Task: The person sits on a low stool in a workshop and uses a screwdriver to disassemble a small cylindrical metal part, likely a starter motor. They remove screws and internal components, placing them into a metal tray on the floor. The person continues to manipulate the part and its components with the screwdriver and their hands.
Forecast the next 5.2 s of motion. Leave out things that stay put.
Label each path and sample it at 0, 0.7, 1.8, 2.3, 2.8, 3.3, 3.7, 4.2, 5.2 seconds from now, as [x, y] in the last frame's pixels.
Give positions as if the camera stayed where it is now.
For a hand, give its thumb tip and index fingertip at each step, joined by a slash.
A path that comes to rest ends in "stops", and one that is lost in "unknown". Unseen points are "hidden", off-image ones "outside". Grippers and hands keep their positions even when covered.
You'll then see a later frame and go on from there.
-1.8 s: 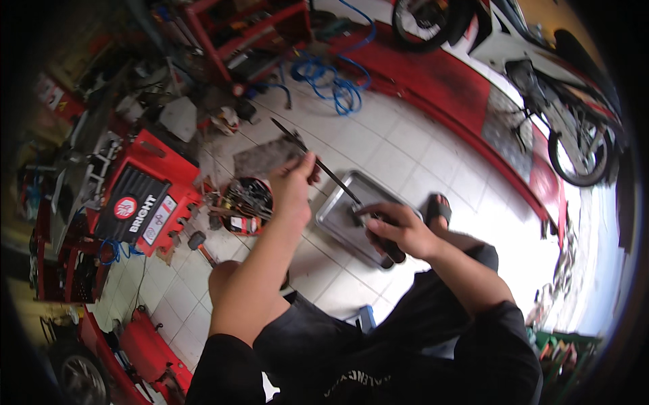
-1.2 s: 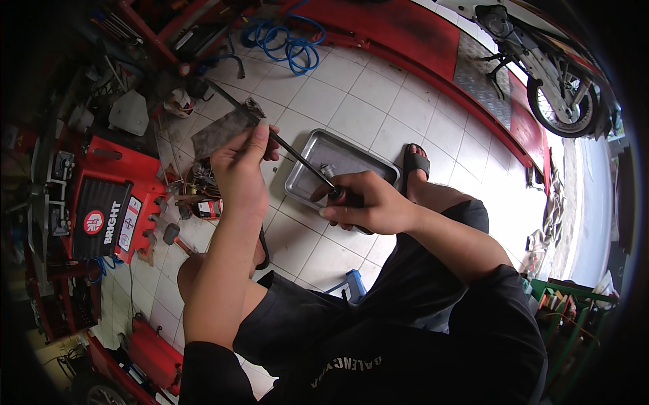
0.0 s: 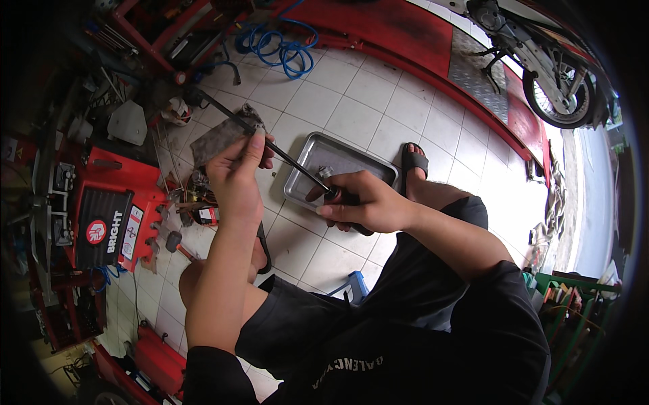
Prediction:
long screwdriver with dark handle: [284, 156] [310, 154] [303, 153] [288, 151] [291, 148] [293, 150] [294, 155] [300, 158] [303, 154]
left hand: [258, 135]/[269, 136] [301, 141]/[309, 159] [292, 141]/[300, 147] [279, 140]/[287, 147] [280, 138]/[290, 145] [292, 140]/[298, 149] [297, 147]/[301, 158] [297, 144]/[301, 155] [296, 139]/[306, 151]
right hand: [323, 213]/[313, 201] [332, 202]/[321, 195] [324, 202]/[320, 196] [318, 198]/[328, 203] [317, 196]/[328, 203] [318, 197]/[327, 203] [318, 200]/[324, 205] [318, 196]/[327, 209] [321, 191]/[329, 205]

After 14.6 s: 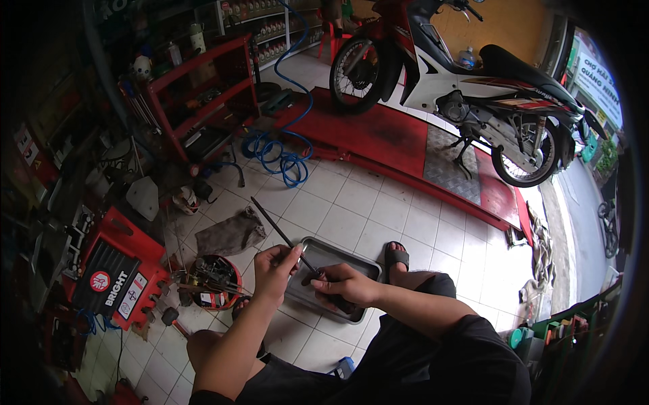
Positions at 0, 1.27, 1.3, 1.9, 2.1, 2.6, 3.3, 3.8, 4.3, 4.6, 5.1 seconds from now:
left hand: [299, 246]/[299, 259] [297, 248]/[299, 258] [297, 249]/[299, 257] [298, 249]/[300, 258] [297, 249]/[299, 258] [297, 249]/[299, 258] [297, 249]/[299, 258] [297, 249]/[299, 258] [298, 249]/[299, 259] [294, 249]/[295, 259] [284, 245]/[285, 253]

